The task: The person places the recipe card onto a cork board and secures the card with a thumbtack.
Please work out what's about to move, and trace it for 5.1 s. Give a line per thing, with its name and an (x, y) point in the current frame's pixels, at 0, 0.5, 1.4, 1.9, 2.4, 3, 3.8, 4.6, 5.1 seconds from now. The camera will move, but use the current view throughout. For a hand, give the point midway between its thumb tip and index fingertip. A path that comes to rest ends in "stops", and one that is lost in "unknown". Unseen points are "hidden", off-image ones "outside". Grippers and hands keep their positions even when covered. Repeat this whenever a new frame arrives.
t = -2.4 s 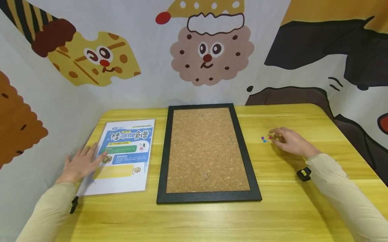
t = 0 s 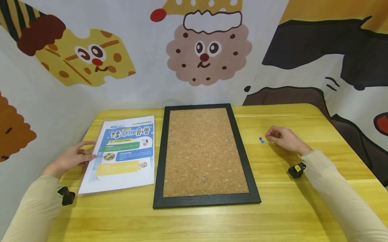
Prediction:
laminated recipe card: (121, 153) (120, 150) (126, 138) (131, 130) (157, 133) (183, 135) (205, 139) (202, 144) (203, 148)
pink-red thumbtack: (267, 136) (267, 137) (266, 131) (262, 125) (252, 124) (243, 118) (229, 117) (215, 118) (210, 116)
left hand: (96, 150) (91, 142) unknown
right hand: (268, 137) (269, 137) (267, 132) (262, 127) (253, 123) (243, 117) (229, 117) (215, 119) (210, 117)

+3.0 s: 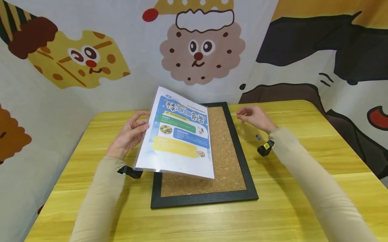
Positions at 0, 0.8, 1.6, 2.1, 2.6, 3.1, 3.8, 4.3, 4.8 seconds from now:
laminated recipe card: (179, 134) (201, 138) (198, 143) (200, 147) stops
pink-red thumbtack: (238, 116) (225, 115) (211, 116) (206, 115) (201, 116) (194, 113) stops
left hand: (149, 119) (173, 127) (171, 141) (169, 135) stops
right hand: (239, 115) (225, 115) (211, 118) (206, 116) (200, 117) (195, 116) stops

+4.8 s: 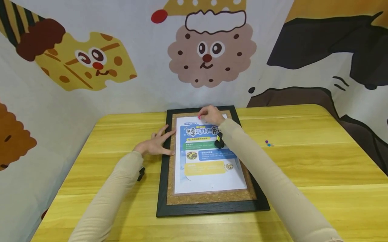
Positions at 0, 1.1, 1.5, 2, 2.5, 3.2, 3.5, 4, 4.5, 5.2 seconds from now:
right hand: (200, 117) (199, 117) (200, 117) (199, 118) (202, 120) (207, 128) (209, 129) (220, 133) (238, 134) (266, 126)

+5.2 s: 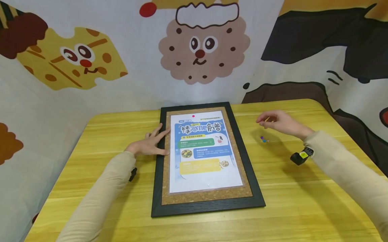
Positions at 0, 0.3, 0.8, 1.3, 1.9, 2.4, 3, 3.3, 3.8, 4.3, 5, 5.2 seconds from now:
white thumbtack: (268, 141) (268, 141) (268, 141) (267, 141) (267, 141) (268, 140) (261, 137) (255, 136) (245, 136) (236, 137) (222, 141) (218, 143)
right hand: (261, 123) (268, 123) (268, 136) (270, 140) (270, 142) (269, 140) (262, 136) (257, 136) (247, 136) (238, 139) (224, 143) (220, 144)

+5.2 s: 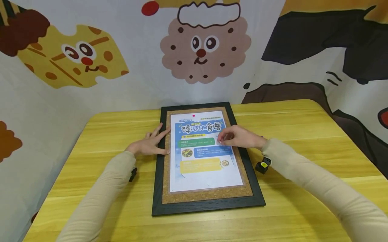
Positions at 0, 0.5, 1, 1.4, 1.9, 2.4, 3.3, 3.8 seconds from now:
white thumbtack: (219, 142) (212, 143) (204, 146) (197, 147) (188, 146) (177, 144) (172, 145) (172, 144)
right hand: (221, 144) (212, 145) (203, 147) (197, 149) (188, 149) (177, 146) (171, 147) (171, 145)

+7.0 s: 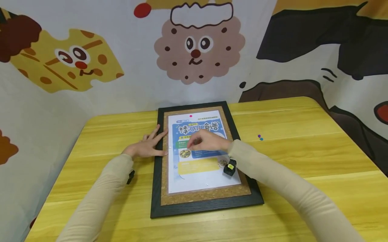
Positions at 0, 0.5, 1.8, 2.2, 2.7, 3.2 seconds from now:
right hand: (189, 150) (199, 147) (230, 136) (239, 136) (251, 133) (261, 132)

